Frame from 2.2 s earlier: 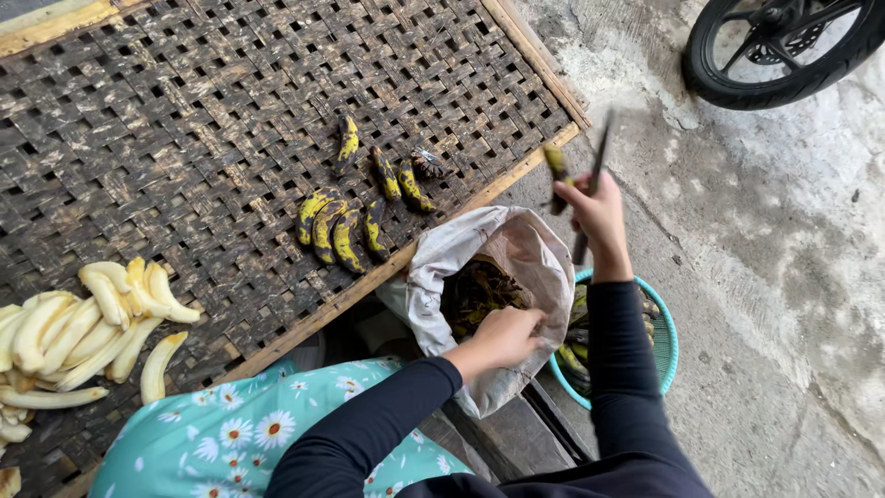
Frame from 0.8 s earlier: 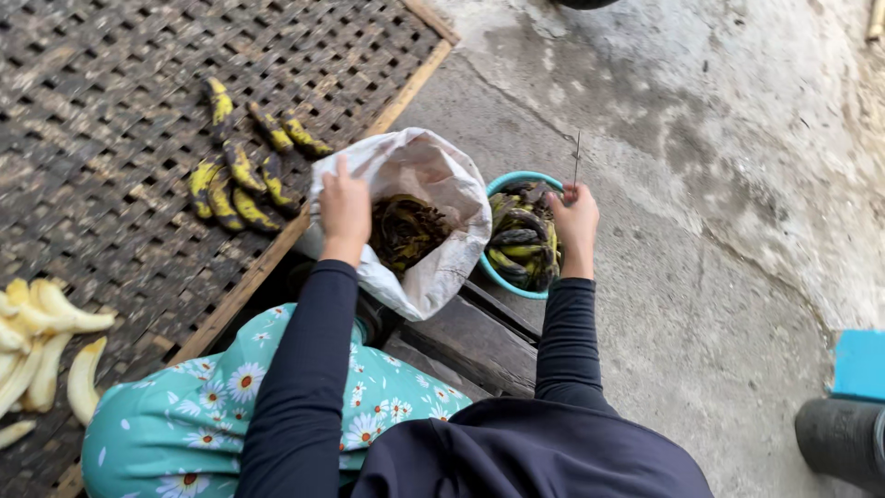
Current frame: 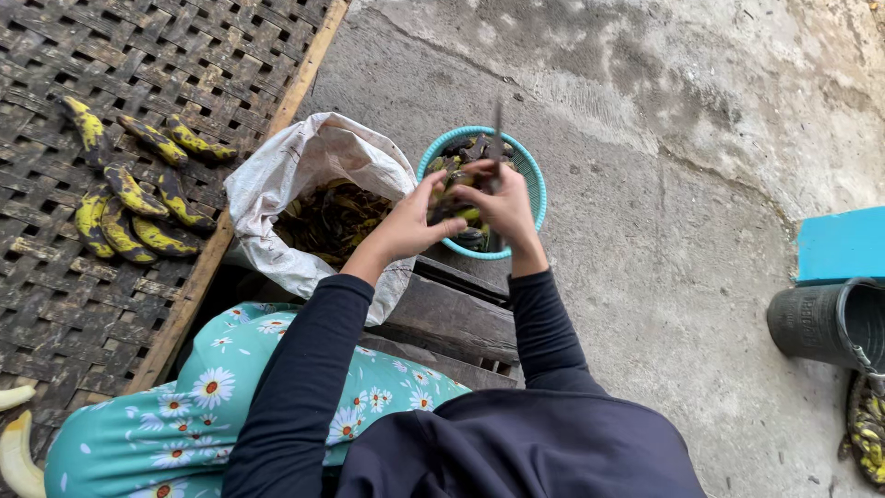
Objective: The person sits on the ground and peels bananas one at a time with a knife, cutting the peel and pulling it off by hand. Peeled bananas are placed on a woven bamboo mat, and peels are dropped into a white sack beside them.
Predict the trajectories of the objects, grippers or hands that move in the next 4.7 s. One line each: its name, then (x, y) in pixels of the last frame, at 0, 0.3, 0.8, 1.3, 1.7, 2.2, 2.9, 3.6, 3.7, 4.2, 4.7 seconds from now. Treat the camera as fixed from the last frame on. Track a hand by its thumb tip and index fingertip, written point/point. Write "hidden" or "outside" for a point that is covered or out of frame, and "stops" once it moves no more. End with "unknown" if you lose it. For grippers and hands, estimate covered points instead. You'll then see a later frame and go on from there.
kitchen knife: (496, 155) (484, 152) (476, 165) (432, 180) (345, 206) (323, 220) (374, 193) (315, 205) (308, 200) (339, 181) (366, 231)
yellow banana with dark patches: (451, 196) (244, 152) (27, 185) stops
dark overripe banana: hidden hidden (429, 165) (352, 164) (312, 179) (299, 183) (297, 200) (298, 190) (297, 190) (314, 194) (226, 172)
left hand: (462, 223)/(445, 173) (271, 148)/(238, 148) (388, 163)/(352, 142) (359, 156)/(361, 156) (336, 167)/(339, 166) (314, 181)/(314, 182) (285, 199)/(306, 194) (307, 193)/(283, 166) (308, 195)/(291, 167) (303, 191)/(302, 170) (221, 174)/(208, 153)
right hand: (463, 186)/(472, 169) (477, 165)/(490, 155) (441, 171)/(440, 167) (404, 195)/(412, 161) (358, 213)/(368, 160) (328, 231)/(333, 195) (368, 158)/(361, 154) (320, 212)/(319, 162) (308, 213)/(312, 164) (349, 157)/(329, 185) (368, 200)/(357, 219)

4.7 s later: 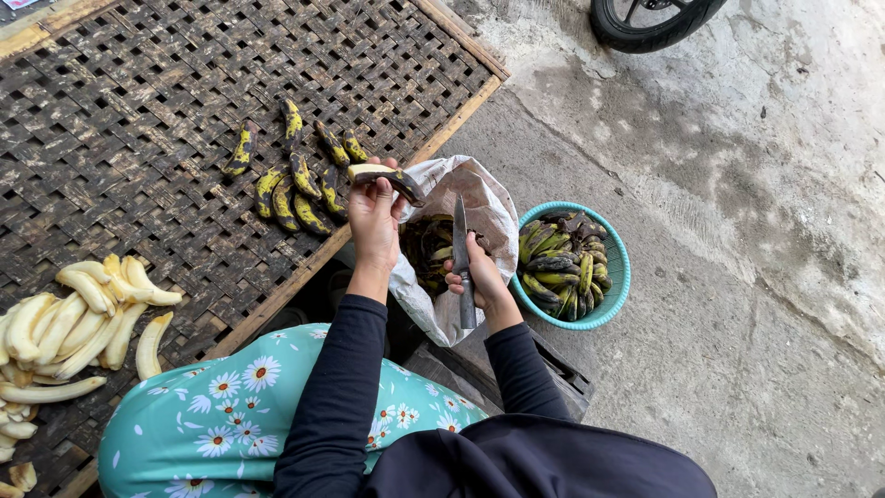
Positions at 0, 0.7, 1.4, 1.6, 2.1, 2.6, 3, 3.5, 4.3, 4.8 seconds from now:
kitchen knife: (462, 260) (433, 231) (477, 219) (482, 214) (470, 204) (481, 210) (474, 208) (487, 182) (496, 194) (452, 230)
dark overripe banana: (384, 177) (406, 187) (436, 206) (433, 196) (433, 189) (425, 189) (437, 205) (452, 194) (413, 200) (414, 191)
left hand: (382, 177)/(377, 160) (398, 181)/(397, 162) (435, 207)/(447, 186) (432, 200)/(434, 185) (441, 203)/(437, 192) (425, 195)/(427, 185) (421, 200)/(426, 181) (451, 209)/(445, 170) (428, 194)/(420, 181) (406, 185)/(404, 160)
right hand: (473, 234)/(457, 248) (437, 243)/(435, 203) (480, 194)/(476, 173) (459, 206)/(459, 188) (454, 201)/(454, 202) (453, 204)/(451, 198) (455, 202)/(449, 208) (462, 178)/(460, 178) (473, 185)/(467, 191) (440, 239)/(446, 189)

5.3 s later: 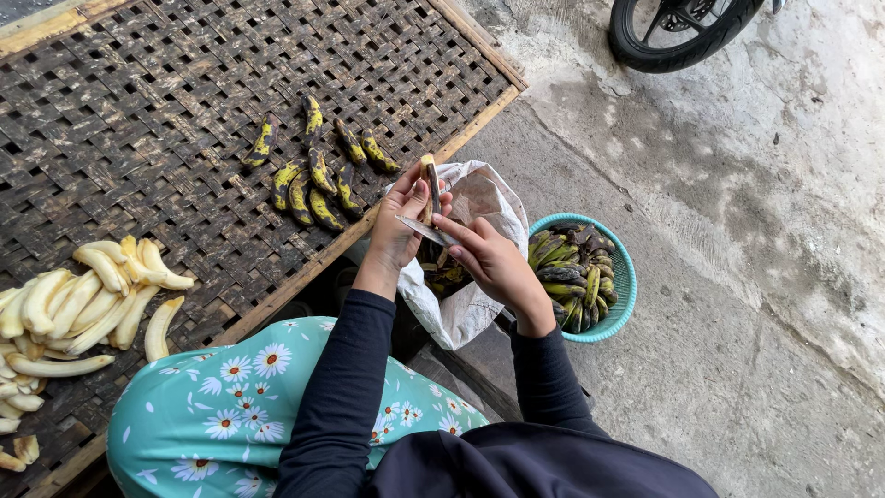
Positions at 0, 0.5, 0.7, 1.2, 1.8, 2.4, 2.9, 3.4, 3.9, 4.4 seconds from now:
kitchen knife: (440, 238) (516, 186) (505, 202) (449, 234) (503, 193) (481, 216) (484, 199) (477, 261) (407, 245) (404, 244)
dark overripe banana: (430, 191) (439, 208) (432, 204) (442, 204) (436, 208) (424, 206) (431, 203) (396, 197) (382, 197) (382, 202)
left hand: (421, 181)/(431, 162) (429, 192)/(443, 181) (423, 189)/(431, 175) (431, 187)/(448, 173) (430, 190)/(444, 180) (410, 178)/(427, 169) (419, 179)/(432, 172) (369, 169)/(379, 157) (344, 167)/(364, 158) (344, 167)/(363, 162)
right hand: (450, 251)/(436, 217) (514, 185)/(510, 153) (502, 200)/(507, 165) (461, 246)/(444, 211) (498, 187)/(496, 155) (460, 218)/(461, 194) (459, 195)/(461, 199) (467, 244)/(481, 208) (418, 262)/(410, 223) (412, 254)/(405, 216)

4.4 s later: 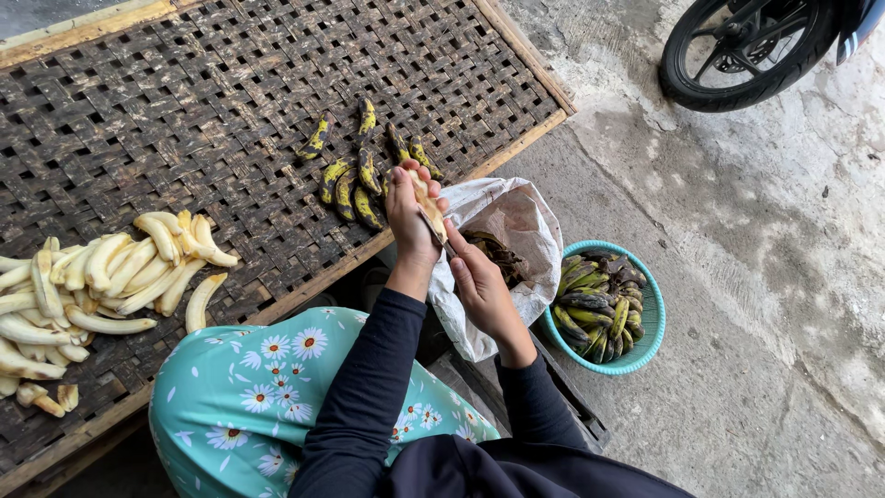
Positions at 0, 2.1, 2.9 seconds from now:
kitchen knife: (445, 249) (632, 335) (606, 253)
left hand: (396, 168)/(415, 166) (222, 173)/(198, 153) (510, 230)/(507, 220)
right hand: (452, 260)/(450, 222) (638, 305)/(642, 305) (604, 256)/(612, 247)

